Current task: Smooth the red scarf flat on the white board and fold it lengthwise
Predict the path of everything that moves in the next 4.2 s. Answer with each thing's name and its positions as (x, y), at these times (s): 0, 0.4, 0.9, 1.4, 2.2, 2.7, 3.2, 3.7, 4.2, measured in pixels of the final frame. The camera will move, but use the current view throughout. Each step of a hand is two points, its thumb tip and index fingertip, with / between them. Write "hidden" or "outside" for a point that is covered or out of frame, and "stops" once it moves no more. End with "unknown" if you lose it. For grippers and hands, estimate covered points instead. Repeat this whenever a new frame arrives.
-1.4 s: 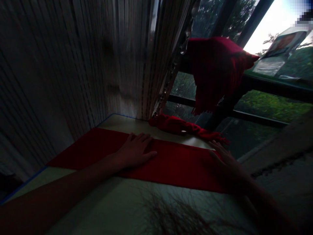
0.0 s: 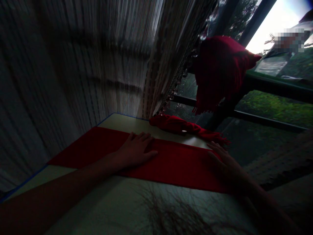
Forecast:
right hand: (208, 153)/(205, 145) (208, 153)/(205, 145) (207, 154)/(204, 146) (208, 155)/(204, 146) (203, 154)/(199, 146) stops

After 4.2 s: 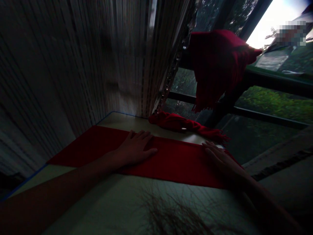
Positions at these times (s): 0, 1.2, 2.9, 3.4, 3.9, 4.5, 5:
right hand: (206, 150)/(201, 144) (204, 153)/(200, 145) (207, 153)/(205, 145) (211, 153)/(208, 146) (210, 154)/(204, 148) (212, 150)/(211, 145) (212, 152)/(204, 136)

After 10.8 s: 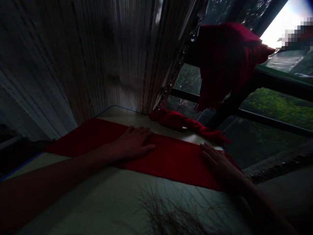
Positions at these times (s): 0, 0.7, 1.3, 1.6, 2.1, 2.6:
left hand: (156, 147)/(153, 132) (155, 146)/(153, 132) (155, 146)/(153, 132) (153, 146)/(153, 131) (156, 151)/(160, 132) (157, 172)/(167, 147)
right hand: (203, 154)/(199, 146) (212, 153)/(209, 147) (208, 147)/(202, 143) (216, 145)/(210, 139) (197, 152)/(193, 140) (183, 165)/(185, 146)

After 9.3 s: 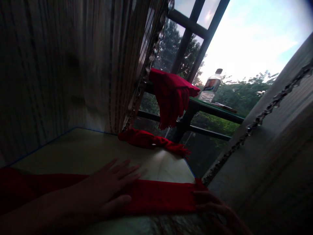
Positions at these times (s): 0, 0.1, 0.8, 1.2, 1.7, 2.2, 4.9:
red scarf (flat, long): (137, 197) (137, 197) (138, 177) (137, 180) (127, 180) (126, 181) hidden
left hand: (129, 199)/(141, 175) (133, 204)/(144, 174) (135, 185)/(142, 162) (143, 193)/(146, 167) stops
right hand: (209, 216)/(202, 208) (211, 204)/(201, 194) (154, 182)/(156, 165) (157, 184)/(157, 166) (141, 185)/(143, 166) (148, 184)/(150, 167) unknown

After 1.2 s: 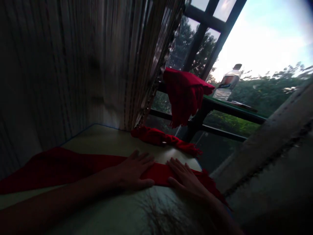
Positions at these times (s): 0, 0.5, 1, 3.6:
red scarf (flat, long): (149, 173) (140, 172) (139, 172) hidden
right hand: (168, 178)/(167, 161) (153, 178)/(154, 161) (160, 177)/(161, 162) unknown

